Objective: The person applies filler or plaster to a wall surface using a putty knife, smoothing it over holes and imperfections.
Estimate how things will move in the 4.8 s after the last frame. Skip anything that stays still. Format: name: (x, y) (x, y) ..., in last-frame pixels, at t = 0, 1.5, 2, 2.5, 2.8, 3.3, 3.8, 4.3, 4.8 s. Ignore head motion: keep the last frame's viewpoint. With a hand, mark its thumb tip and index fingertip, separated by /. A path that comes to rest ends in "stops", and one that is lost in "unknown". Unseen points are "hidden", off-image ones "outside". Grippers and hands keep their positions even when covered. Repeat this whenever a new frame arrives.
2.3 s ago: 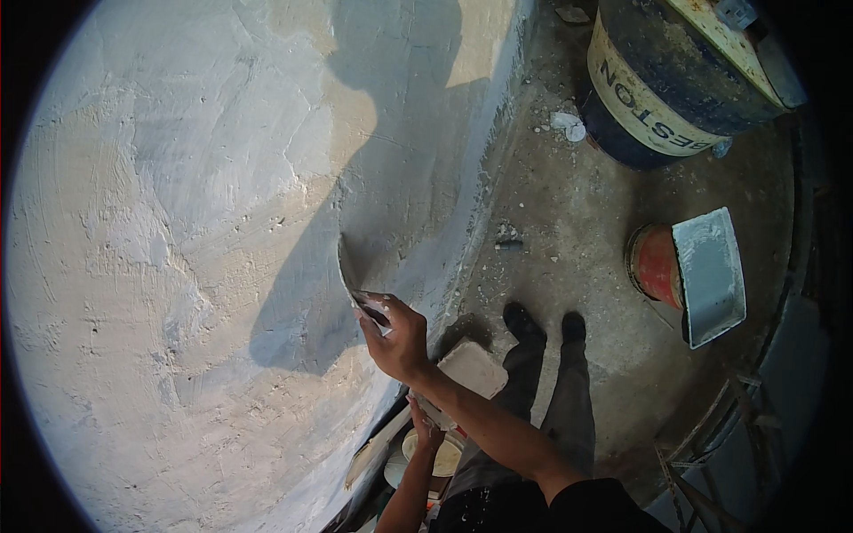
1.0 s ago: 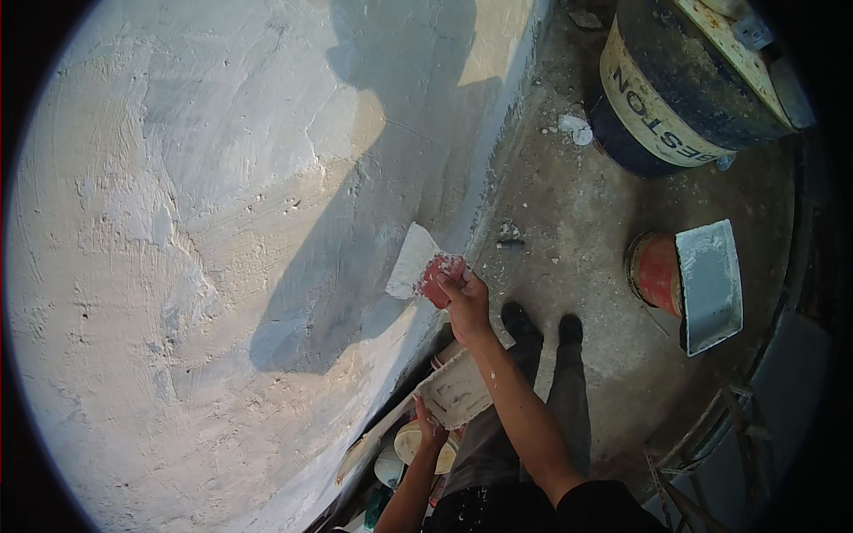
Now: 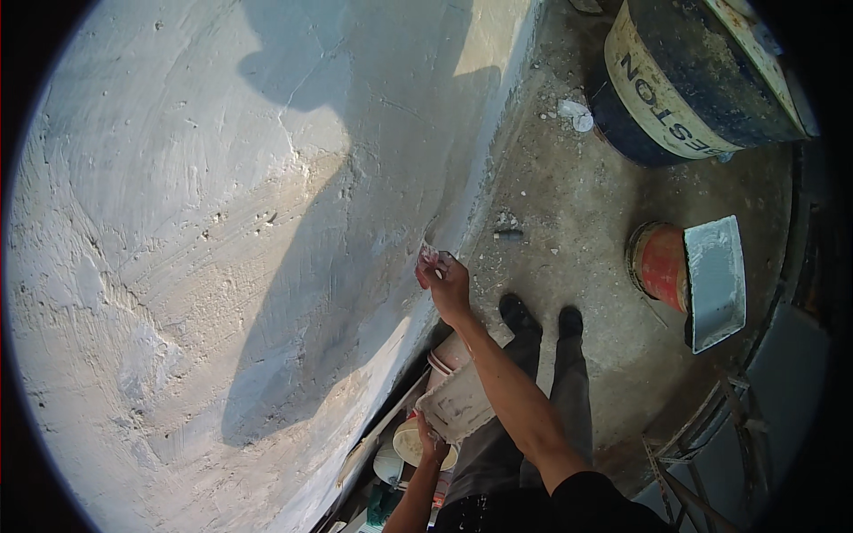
red putty knife coated in plaster: (425, 263) (424, 276) (456, 259) (440, 267) (473, 203) (253, 55) (254, 197) (234, 103) (450, 194)
rectangular plastic plaster tray: (461, 400) (475, 403) (480, 406) (479, 406) (485, 403) (478, 400) stops
left hand: (414, 411)/(434, 396) (429, 408)/(448, 395) (440, 423)/(451, 401) (433, 417)/(449, 401) (432, 409)/(452, 397) (424, 413)/(444, 395) (419, 407)/(442, 390) (419, 413)/(443, 395) (426, 415)/(444, 394)
right hand: (424, 264)/(426, 265) (423, 277)/(429, 285) (457, 256)/(462, 253) (445, 264)/(448, 258) (472, 222)/(479, 203) (260, 145)/(234, 93) (294, 291)/(265, 242) (256, 200)/(229, 138) (470, 237)/(477, 207)

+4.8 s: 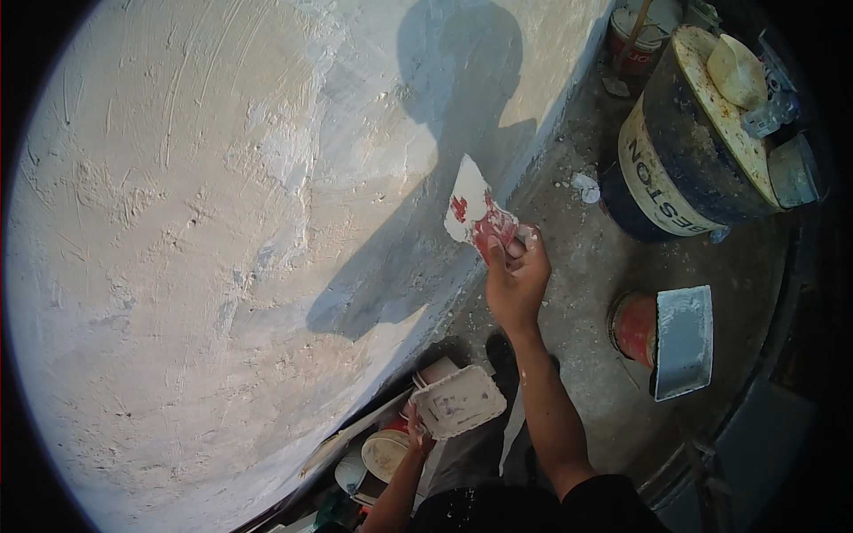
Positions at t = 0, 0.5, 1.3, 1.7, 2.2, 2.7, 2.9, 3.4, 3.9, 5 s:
red putty knife coated in plaster: (480, 217) (454, 292) (417, 305) (462, 285) (409, 272) (453, 272) (446, 275) (433, 277) (429, 288) (432, 291)
rectangular plastic plaster tray: (458, 402) (475, 434) (461, 427) (460, 424) (455, 427) (460, 424) (460, 423) (459, 424) (453, 423) (456, 407)
left hand: (410, 408)/(429, 395) (435, 427)/(451, 421) (425, 420)/(443, 414) (422, 417)/(439, 411) (419, 418)/(436, 413) (421, 417)/(437, 410) (421, 420)/(436, 412) (418, 417)/(437, 410) (415, 416)/(432, 411) (414, 400)/(436, 391)
right hand: (487, 245)/(494, 228) (461, 298)/(462, 290) (421, 316)/(418, 309) (462, 292)/(465, 285) (408, 284)/(405, 278) (463, 278)/(463, 273) (447, 280)/(448, 272) (432, 281)/(430, 280) (441, 300)/(439, 293) (451, 303)/(447, 293)

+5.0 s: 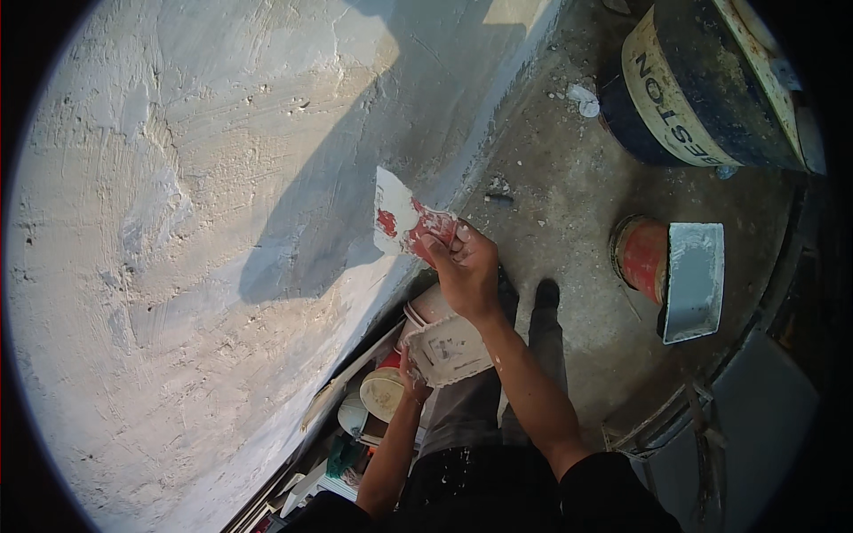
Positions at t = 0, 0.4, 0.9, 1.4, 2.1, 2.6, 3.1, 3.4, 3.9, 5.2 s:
red putty knife coated in plaster: (409, 223) (504, 328) (523, 329) (517, 325) (525, 324) (523, 295) (468, 211) (425, 189) (436, 216) (403, 207)
rectangular plastic plaster tray: (452, 349) (492, 310) (510, 299) (515, 296) (512, 300) (506, 298) (462, 323) (436, 345) (444, 348) (447, 352)
left hand: (405, 344)/(430, 332) (431, 312)/(453, 296) (452, 303)/(473, 283) (458, 302)/(479, 281) (456, 297)/(482, 285) (444, 297)/(470, 287) (409, 324)/(429, 313) (400, 339)/(419, 329) (400, 343)/(415, 334) (403, 349)/(419, 341)
right hand: (435, 236)/(429, 224) (530, 344)/(519, 331) (528, 352)/(525, 343) (542, 330)/(538, 326) (553, 320)/(539, 322) (541, 290)/(533, 282) (472, 216)/(473, 207) (426, 192)/(427, 191) (444, 221)/(443, 217) (405, 223)/(402, 221)

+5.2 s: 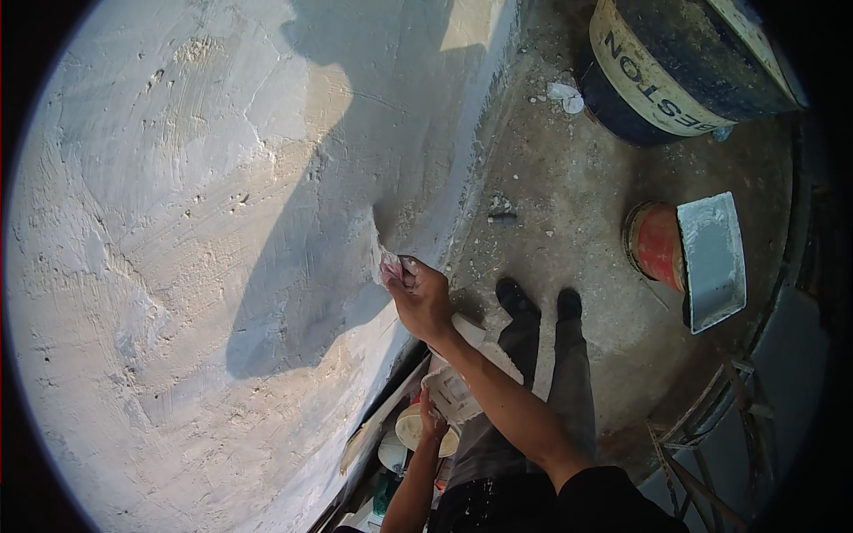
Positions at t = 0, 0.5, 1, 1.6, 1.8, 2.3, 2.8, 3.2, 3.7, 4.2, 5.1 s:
red putty knife coated in plaster: (385, 257) (425, 232) (416, 240) (353, 271) (404, 256) (419, 242) (409, 251) (385, 261) (366, 280) (383, 240) (383, 242)
right hand: (390, 274)/(388, 271) (433, 240)/(432, 238) (424, 245)/(420, 242) (360, 292)/(361, 278) (416, 273)/(414, 264) (425, 249)/(422, 248) (416, 258)/(415, 260) (394, 273)/(391, 275) (377, 301)/(374, 285) (382, 256)/(384, 243) (386, 261)/(384, 247)

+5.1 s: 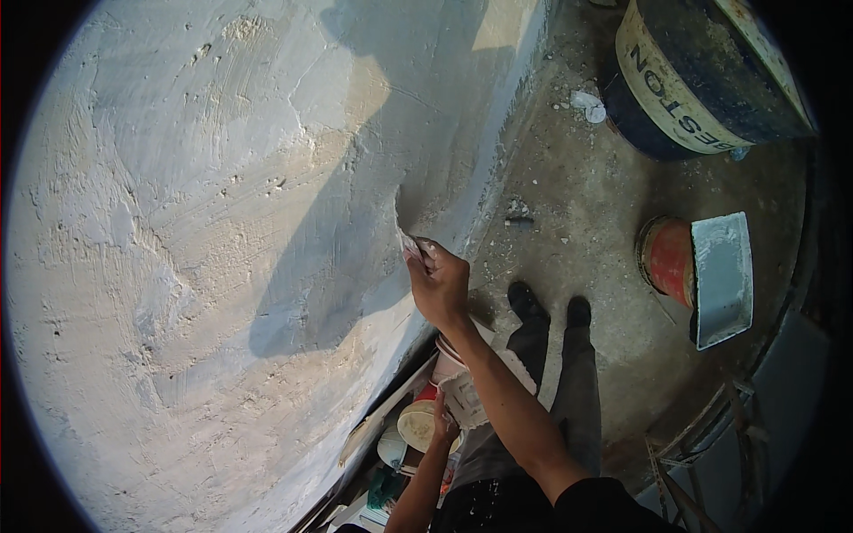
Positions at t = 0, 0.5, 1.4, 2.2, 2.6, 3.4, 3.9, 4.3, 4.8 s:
red putty knife coated in plaster: (407, 237) (430, 241) (431, 227) (449, 227) (427, 237) (464, 247) (426, 257) (473, 233) (450, 237)
right hand: (408, 256)/(407, 242) (431, 267)/(434, 252) (432, 242)/(431, 232) (459, 238)/(460, 231) (431, 243)/(428, 239) (464, 251)/(464, 254) (424, 267)/(424, 265) (477, 237)/(475, 236) (458, 239)/(456, 239)

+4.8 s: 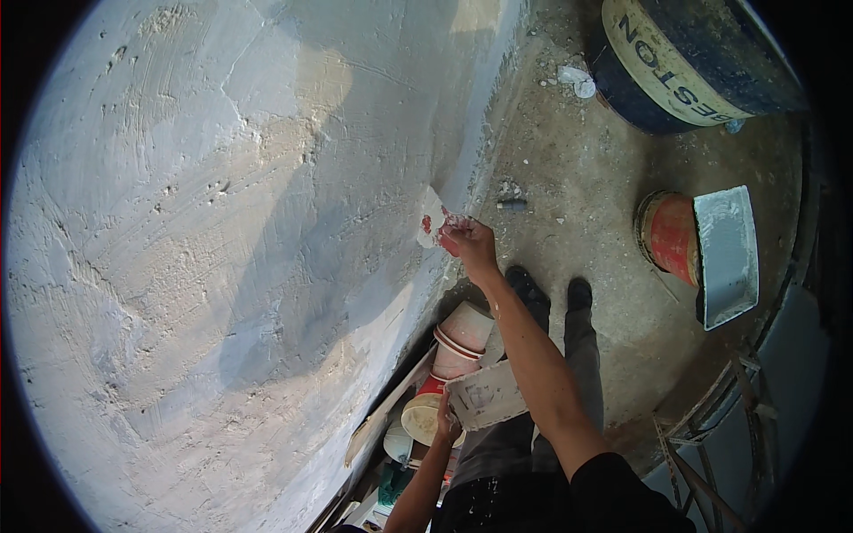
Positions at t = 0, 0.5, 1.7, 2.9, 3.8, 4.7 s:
red putty knife coated in plaster: (439, 225) (424, 237) (380, 258) (240, 125) (219, 82) (143, 149)
rectangular plastic plaster tray: (489, 394) (488, 394) (483, 394) (482, 387) (481, 371) (478, 358)
left hand: (443, 391)/(459, 382) (447, 390)/(463, 379) (445, 388)/(461, 377) (436, 382)/(455, 371) (424, 368)/(448, 354) (420, 358)/(442, 341)
right hand: (447, 227)/(446, 228) (430, 239)/(429, 237) (389, 263)/(391, 270) (251, 183)/(244, 143) (234, 62)/(224, 51) (178, 213)/(150, 171)

